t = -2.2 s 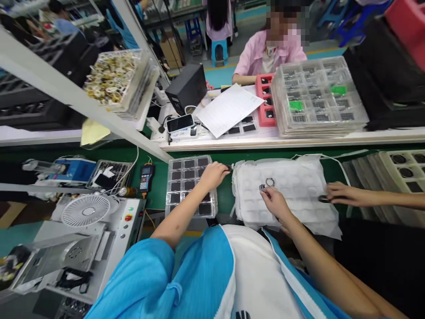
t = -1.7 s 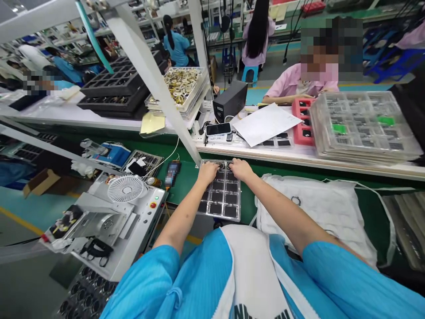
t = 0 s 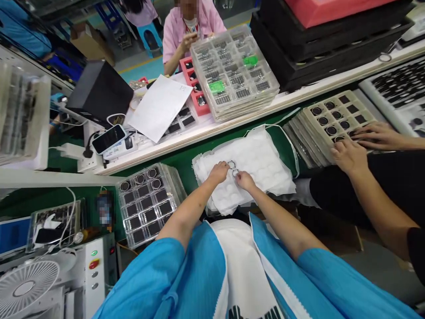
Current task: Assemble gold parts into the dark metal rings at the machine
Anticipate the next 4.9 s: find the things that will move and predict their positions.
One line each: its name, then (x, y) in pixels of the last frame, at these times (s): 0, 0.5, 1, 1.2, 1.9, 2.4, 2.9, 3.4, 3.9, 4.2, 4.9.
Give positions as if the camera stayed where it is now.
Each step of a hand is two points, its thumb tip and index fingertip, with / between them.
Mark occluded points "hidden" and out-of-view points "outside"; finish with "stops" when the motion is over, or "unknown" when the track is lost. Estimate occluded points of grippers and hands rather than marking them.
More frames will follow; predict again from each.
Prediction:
dark metal ring: (231, 165) (234, 164) (199, 191) (150, 209) (133, 201) (130, 198) stops
dark metal ring: (236, 174) (240, 182) (242, 180) (214, 179) (151, 203) (147, 203) stops
left hand: (223, 171)/(229, 170) (228, 167)/(232, 169) (201, 196)/(202, 196) (154, 205)/(159, 203) (140, 198)/(144, 194) (138, 198)/(141, 196) (135, 198)/(138, 197) (135, 196)/(137, 194) (137, 196)/(140, 194) (139, 196)/(139, 194) (220, 205)/(223, 204)
right hand: (237, 177)/(236, 178) (239, 183)/(240, 184) (242, 182)/(242, 182) (218, 182)/(218, 182) (156, 205)/(162, 202) (198, 213)/(200, 215) (216, 215)/(217, 221) (215, 217)/(219, 218) (214, 227)/(214, 231) (219, 226)/(219, 229) (232, 197)/(232, 198)

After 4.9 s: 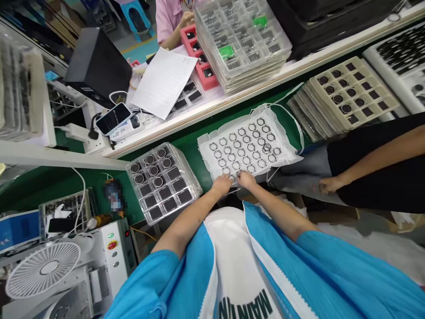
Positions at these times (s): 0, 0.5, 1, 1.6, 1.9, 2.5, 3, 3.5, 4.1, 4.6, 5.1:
dark metal ring: (231, 178) (228, 180) (225, 182) (226, 171) (229, 173) (146, 192) (165, 196) stops
dark metal ring: (239, 175) (235, 165) (235, 160) (229, 159) (246, 159) (173, 176) (179, 187) stops
dark metal ring: hidden hidden hidden hidden hidden hidden hidden hidden (220, 163) (220, 156) (208, 170)
left hand: (227, 184)/(230, 184) (228, 185)/(228, 186) (221, 185)/(222, 186) (224, 175)/(224, 177) (228, 173)/(227, 175) (151, 193)/(151, 193) (173, 197)/(174, 192) (175, 197)/(176, 194) (219, 172)/(221, 172) (222, 166)/(222, 169) (212, 178)/(212, 179)
right hand: (238, 177)/(238, 179) (233, 169)/(234, 168) (232, 164)/(233, 163) (230, 161)/(229, 161) (244, 162)/(243, 164) (181, 178)/(181, 178) (187, 188)/(192, 188) (192, 204)/(192, 200) (226, 154)/(227, 156) (221, 146)/(223, 146) (221, 150)/(222, 153)

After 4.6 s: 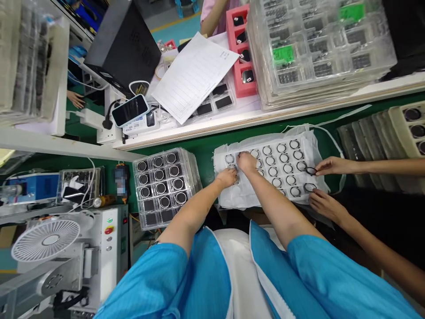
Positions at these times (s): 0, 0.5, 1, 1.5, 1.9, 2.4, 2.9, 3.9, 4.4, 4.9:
clear plastic tray with green labels: (322, 31) (322, 31) (322, 31) (322, 31) (322, 31) (315, 32) outside (165, 185) (162, 180) (159, 185)
dark metal ring: (234, 170) (217, 194) (143, 214) (146, 228) (144, 227) (144, 227) (144, 227) hidden hidden hidden
dark metal ring: (239, 157) (240, 159) (173, 209) (174, 211) (174, 211) hidden hidden hidden hidden hidden
left hand: (233, 179)/(233, 182) (219, 197)/(219, 196) (156, 209)/(160, 206) (157, 217)/(158, 213) (152, 211)/(154, 211) (185, 194)/(187, 193) (171, 210)/(174, 208) unknown
right hand: (239, 157)/(241, 157) (237, 164)/(237, 165) (174, 217)/(176, 216) (173, 221)/(174, 220) (243, 192)/(246, 193) (268, 92)/(274, 90) (297, 44)/(307, 45) (192, 196)/(189, 179) (219, 191)/(218, 181) (257, 193)/(258, 193)

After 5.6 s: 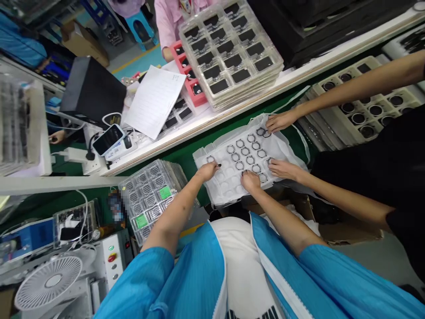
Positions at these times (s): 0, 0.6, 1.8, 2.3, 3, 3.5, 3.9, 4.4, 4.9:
dark metal ring: (218, 166) (146, 179) (130, 185) stops
dark metal ring: (244, 174) (175, 171) (154, 170) stops
dark metal ring: (211, 159) (211, 159) (211, 159) (211, 158) (212, 158) (228, 152) (223, 163) (153, 188) (140, 196)
dark metal ring: hidden hidden (238, 161) (255, 148) (247, 141) (257, 146) (242, 171) (160, 181) (165, 189)
left hand: (218, 169)/(218, 169) (147, 181)/(152, 177) (205, 170)/(209, 170) (210, 163)/(211, 163) (213, 162)/(213, 162) (224, 155)/(226, 157) (222, 167)/(221, 166) (154, 189)/(156, 189) (137, 198)/(140, 195)
right hand: (244, 176)/(244, 176) (179, 173)/(181, 172) (235, 163)/(236, 163) (250, 152)/(251, 153) (247, 143)/(248, 143) (253, 148)/(255, 152) (239, 176)/(245, 179) (164, 183)/(166, 183) (168, 194)/(170, 194)

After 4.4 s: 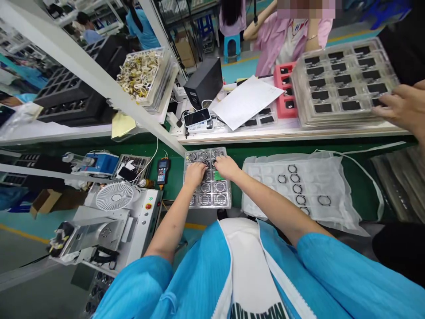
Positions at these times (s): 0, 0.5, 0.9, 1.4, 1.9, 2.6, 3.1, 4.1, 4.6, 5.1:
dark metal ring: (205, 166) (191, 167) (195, 174) (215, 184) hidden hidden hidden hidden hidden hidden
dark metal ring: (214, 163) (215, 171) (227, 173) (230, 185) hidden hidden hidden hidden hidden hidden
dark metal ring: (282, 178) (282, 178) (282, 178) (282, 178) (282, 178) (281, 176) (262, 190) (191, 188) stops
dark metal ring: (324, 200) (324, 200) (324, 200) (324, 200) (325, 196) (302, 190) (297, 187) (188, 183) (206, 189) hidden
dark metal ring: hidden hidden hidden hidden hidden hidden hidden hidden (296, 216) (304, 209)
left hand: (206, 167)/(206, 168) (189, 168)/(190, 167) (197, 177)/(196, 176) (214, 186)/(214, 185) (270, 183)/(274, 184) (276, 177)/(276, 180) (260, 196)/(258, 196) (182, 195)/(184, 194) (193, 195)/(195, 193) (227, 183)/(228, 181)
right hand: (218, 166)/(217, 167) (216, 177)/(216, 178) (224, 180)/(226, 182) (233, 188)/(232, 186) (317, 198)/(317, 200) (294, 194)/(293, 194) (296, 190)/(297, 191) (194, 187)/(195, 187) (208, 194)/(210, 193) (299, 212)/(298, 211)

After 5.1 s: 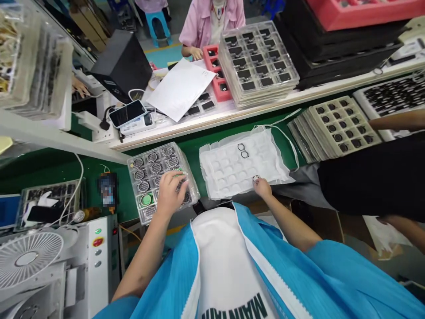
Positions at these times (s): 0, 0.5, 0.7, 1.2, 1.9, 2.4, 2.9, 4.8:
dark metal ring: (256, 180) (253, 162) (245, 152) (243, 145) (225, 155) (161, 220) (130, 239) hidden
left hand: (186, 182)/(186, 179) (186, 190)/(187, 189) (178, 202)/(179, 201) (167, 225)/(167, 223) (165, 229)/(167, 228) (146, 232)/(149, 231) (137, 240)/(140, 239) (146, 195)/(151, 189)
right hand: (254, 183)/(254, 182) (249, 166)/(249, 166) (244, 157)/(242, 156) (241, 151)/(240, 151) (226, 161)/(226, 162) (184, 203)/(188, 203) (164, 214)/(167, 209) (212, 214)/(214, 213)

